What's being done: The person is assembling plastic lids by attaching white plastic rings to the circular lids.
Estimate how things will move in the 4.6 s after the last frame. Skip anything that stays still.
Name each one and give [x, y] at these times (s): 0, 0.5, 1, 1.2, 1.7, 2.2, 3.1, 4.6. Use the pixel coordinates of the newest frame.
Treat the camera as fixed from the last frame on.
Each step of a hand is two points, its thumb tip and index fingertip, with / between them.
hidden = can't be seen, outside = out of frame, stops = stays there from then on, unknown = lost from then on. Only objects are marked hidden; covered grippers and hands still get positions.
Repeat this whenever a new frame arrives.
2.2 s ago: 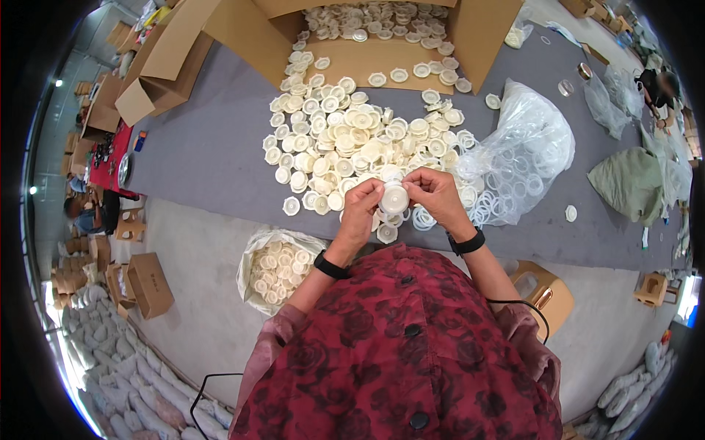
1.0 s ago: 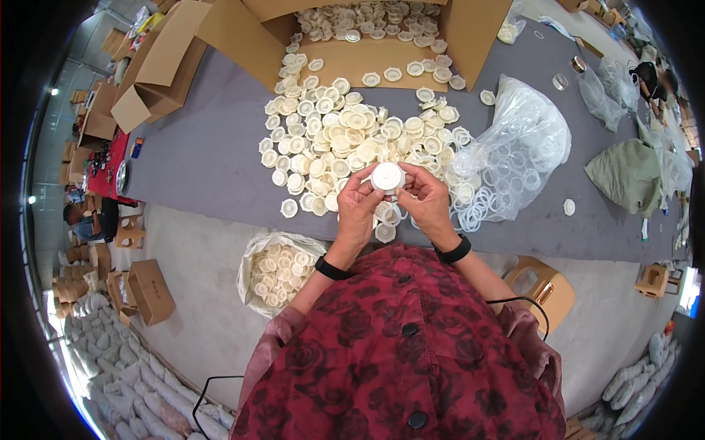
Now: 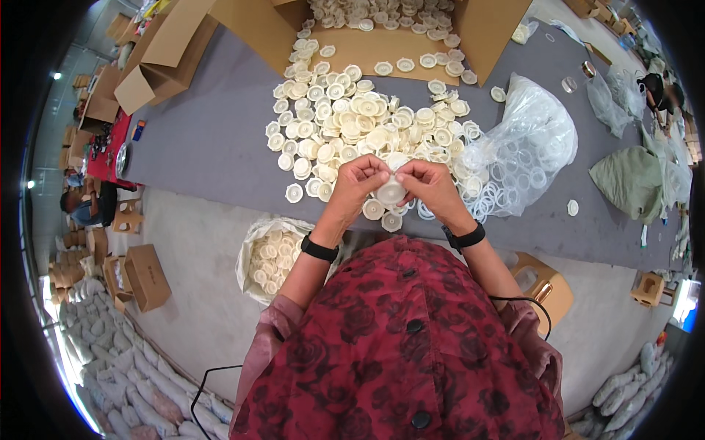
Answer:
cream plastic lid: [390, 190] [399, 178] [408, 194] [406, 194] [396, 187] [391, 185] [381, 186] hidden
left hand: [390, 180]/[388, 175] [400, 195]/[396, 158] [396, 212]/[393, 183] [395, 211]/[393, 185] [386, 205]/[385, 184] [383, 203]/[379, 182] [377, 192]/[377, 188] [292, 231]/[287, 223]
right hand: [401, 177]/[398, 180] [418, 174]/[410, 172] [420, 181]/[411, 175] [418, 180]/[407, 175] [407, 182]/[392, 163] [401, 179]/[386, 162] [389, 184]/[383, 170] [425, 178]/[425, 174]

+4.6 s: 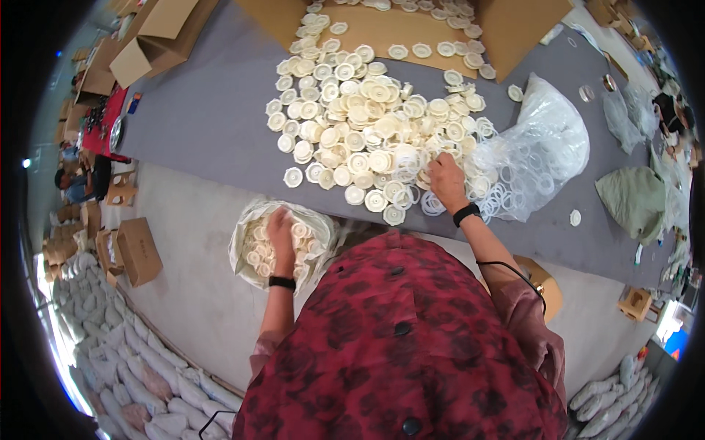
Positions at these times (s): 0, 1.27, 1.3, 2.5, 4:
cream plastic lid: hidden [401, 151] [402, 151] [402, 161] [417, 197]
left hand: [288, 216]/[283, 208] [394, 156]/[393, 141] [393, 154]/[393, 140] [390, 164]/[388, 146] [406, 184]/[412, 179]
right hand: [432, 172]/[433, 168] [409, 172]/[401, 162] [409, 173]/[401, 162] [420, 170]/[419, 152] [435, 197]/[429, 186]

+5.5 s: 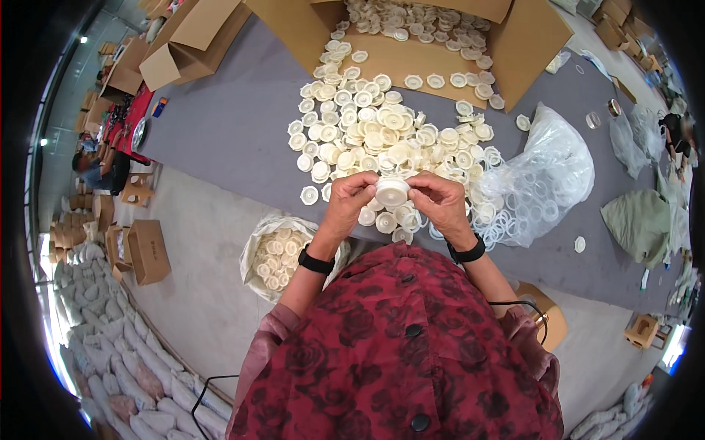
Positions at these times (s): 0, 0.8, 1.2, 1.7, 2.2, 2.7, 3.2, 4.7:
cream plastic lid: [392, 192] [395, 181] [388, 200] [384, 203] [383, 206] [383, 205] [352, 225] hidden
left hand: [376, 189]/[383, 185] [379, 184]/[382, 172] [375, 201]/[381, 196] [380, 201]/[384, 193] [369, 204]/[373, 196] [380, 201]/[384, 198] [344, 226]/[345, 223] [436, 157]/[430, 152]
right hand: [411, 194]/[406, 183] [411, 177]/[405, 171] [405, 193]/[402, 189] [394, 200]/[390, 195] [398, 201]/[394, 191] [397, 198]/[393, 192] [390, 212]/[389, 205] [466, 201]/[468, 201]

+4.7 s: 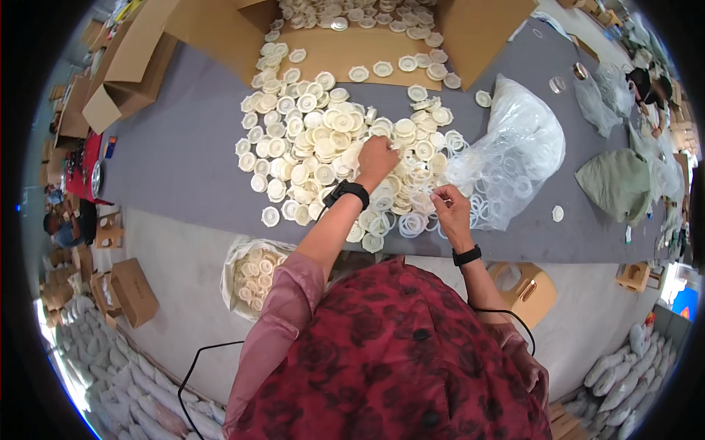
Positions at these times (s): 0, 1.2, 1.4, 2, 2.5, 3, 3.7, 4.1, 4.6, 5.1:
cream plastic lid: hidden [383, 175] [385, 178] [387, 187] [384, 205] [382, 203] [379, 182] [374, 187] [373, 217] [373, 196]
translucent white plastic ring: [425, 200] [383, 178] [385, 180] [387, 187] hidden hidden hidden hidden hidden hidden
left hand: [397, 152]/[389, 147] [374, 182]/[376, 173] [374, 185]/[377, 174] [373, 191]/[380, 182] [367, 196]/[377, 192] [365, 200]/[375, 190] [380, 199]/[370, 172] [364, 202]/[356, 173] [359, 221]/[367, 196] [362, 212]/[362, 186]
right hand: [435, 196]/[436, 195] [399, 199]/[394, 191] [399, 201]/[398, 194] [405, 191]/[403, 177] [402, 199]/[395, 190] [399, 200]/[389, 187] [396, 189]/[394, 176] [393, 194]/[390, 185] [387, 205]/[380, 197] [392, 193]/[381, 189]

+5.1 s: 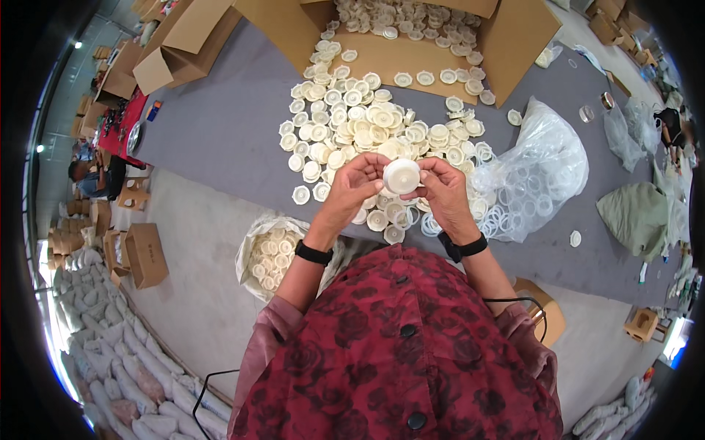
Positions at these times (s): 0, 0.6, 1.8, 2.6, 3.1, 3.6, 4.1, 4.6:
cream plastic lid: hidden hidden hidden hidden hidden [383, 150] [392, 174] [399, 185]
translucent white plastic ring: hidden hidden hidden hidden [446, 205] [441, 195] [416, 180] [399, 186]
left hand: [388, 188]/[392, 166] [392, 189]/[387, 163] [301, 245]/[302, 241] [393, 178]/[393, 169] [391, 160]/[388, 150] [384, 153]/[375, 149] [385, 174]/[384, 170] [383, 186]/[390, 183]
right hand: [418, 176]/[409, 172] [422, 173]/[414, 162] [416, 205]/[418, 202] [430, 187]/[433, 184] [453, 199]/[453, 199] [449, 193]/[449, 192] [430, 177]/[426, 176] [414, 180]/[414, 180]

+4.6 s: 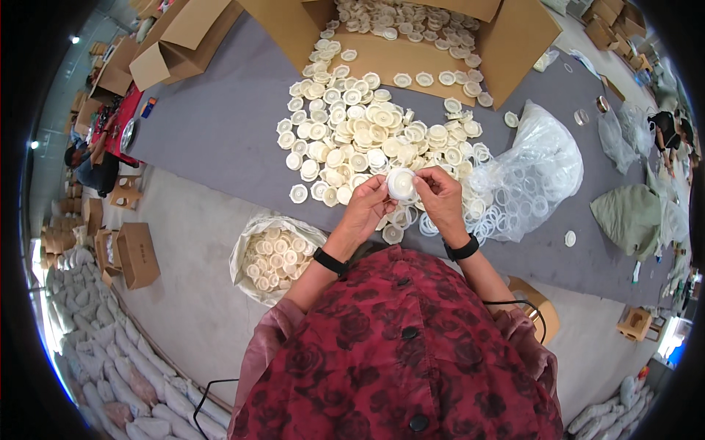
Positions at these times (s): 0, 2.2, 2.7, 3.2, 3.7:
cream plastic lid: [401, 184] [399, 194] [404, 175] [406, 196] [411, 166]
left hand: [385, 184]/[392, 181] [390, 182]/[396, 185] [390, 178]/[395, 166] [395, 185]/[402, 186] [395, 173]/[396, 156]
right hand: [416, 179]/[416, 179] [415, 192]/[411, 189] [422, 183]/[420, 171] [423, 190]/[419, 180] [429, 166]/[423, 161]

